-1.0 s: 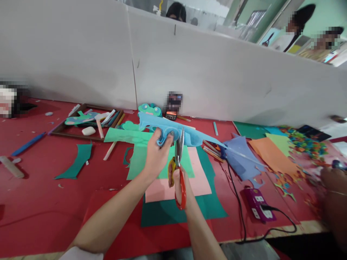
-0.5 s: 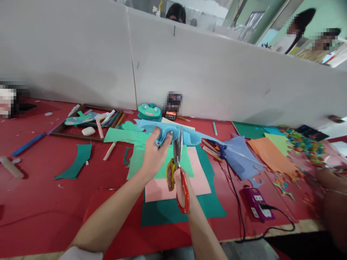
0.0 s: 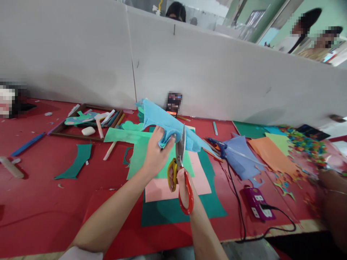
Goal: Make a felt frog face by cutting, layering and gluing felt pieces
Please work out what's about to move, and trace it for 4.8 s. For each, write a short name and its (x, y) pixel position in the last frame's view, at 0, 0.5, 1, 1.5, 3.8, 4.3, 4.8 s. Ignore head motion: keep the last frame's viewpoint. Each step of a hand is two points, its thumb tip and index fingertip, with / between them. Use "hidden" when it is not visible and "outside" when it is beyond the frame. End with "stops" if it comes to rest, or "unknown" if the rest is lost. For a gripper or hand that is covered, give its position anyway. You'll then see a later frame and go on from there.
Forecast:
large light blue felt sheet: (172, 129) (175, 130) (176, 131) (179, 135) (186, 149) (188, 151) (185, 149)
left hand: (174, 135)/(173, 140) (175, 137)/(175, 141) (174, 136)/(174, 140) (174, 136)/(173, 140) (179, 145)/(177, 142) (175, 136)/(177, 142) (174, 136)/(172, 145)
right hand: (181, 168)/(172, 179) (178, 166)/(172, 175) (181, 168)/(177, 178) (181, 172)/(181, 183) (174, 171)/(173, 178) (172, 168)/(171, 172) (178, 170)/(171, 176)

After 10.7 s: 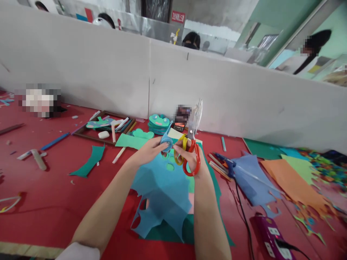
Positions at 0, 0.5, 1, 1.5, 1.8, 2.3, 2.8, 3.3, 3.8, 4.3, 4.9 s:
scissors with red and yellow handles: (190, 139) (198, 140) (195, 140) (179, 147) (171, 152) (170, 153) (172, 153) (172, 153) (172, 153) (174, 152) (194, 145)
small round blue felt piece: (166, 144) (176, 148) (174, 147) (164, 132) (157, 130) (157, 131) (159, 130) (158, 130) (160, 130) (161, 130) (175, 150)
left hand: (171, 143)/(167, 151) (179, 149)/(176, 155) (175, 151)/(173, 155) (166, 135)/(168, 136) (160, 131)/(162, 133) (160, 131)/(162, 133) (162, 133)/(163, 137) (161, 132)/(161, 136) (163, 133)/(163, 138) (163, 134)/(164, 138) (176, 154)/(173, 158)
right hand: (175, 145)/(177, 146) (181, 151)/(188, 149) (178, 150)/(186, 150) (175, 151)/(174, 158) (170, 158)/(168, 164) (164, 159)/(166, 164) (164, 159)/(166, 165) (165, 159)/(167, 165) (166, 157)/(171, 166) (167, 157)/(173, 167) (179, 149)/(180, 149)

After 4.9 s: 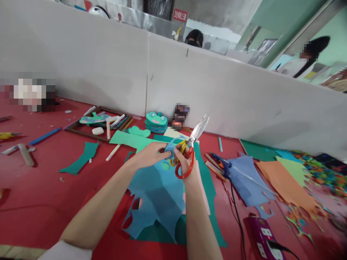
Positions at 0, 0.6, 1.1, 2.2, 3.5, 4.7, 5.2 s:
scissors with red and yellow handles: (190, 144) (193, 145) hidden (172, 151) hidden (177, 155) (177, 152)
small round blue felt piece: (171, 149) (173, 148) (160, 129) (159, 129) (162, 132) stops
left hand: (171, 153)/(168, 157) (172, 150)/(164, 154) (159, 132)/(158, 138) (159, 132)/(156, 139) (162, 135)/(161, 141) (163, 138)/(161, 143) (163, 134)/(161, 140)

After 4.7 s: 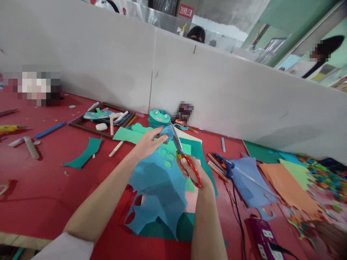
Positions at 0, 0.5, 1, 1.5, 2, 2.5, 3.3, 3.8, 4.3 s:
right hand: (181, 158)/(185, 165) (178, 156)/(181, 163) (178, 157)/(174, 160) (177, 156)/(174, 161) (177, 156)/(176, 162) (177, 157)/(177, 163) (178, 158)/(174, 161) (177, 157)/(175, 162) (177, 158)/(177, 163)

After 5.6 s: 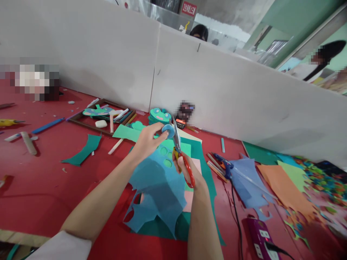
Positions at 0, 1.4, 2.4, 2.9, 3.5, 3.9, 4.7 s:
scissors with red and yellow handles: (179, 152) (180, 151) (179, 151) (180, 151) (179, 151) (180, 151) (200, 147)
right hand: (179, 158)/(174, 161) (178, 157)/(178, 163) (176, 157)/(180, 163) (179, 157)/(176, 162) (177, 156)/(177, 163) (176, 156)/(180, 163) (189, 147)/(192, 155)

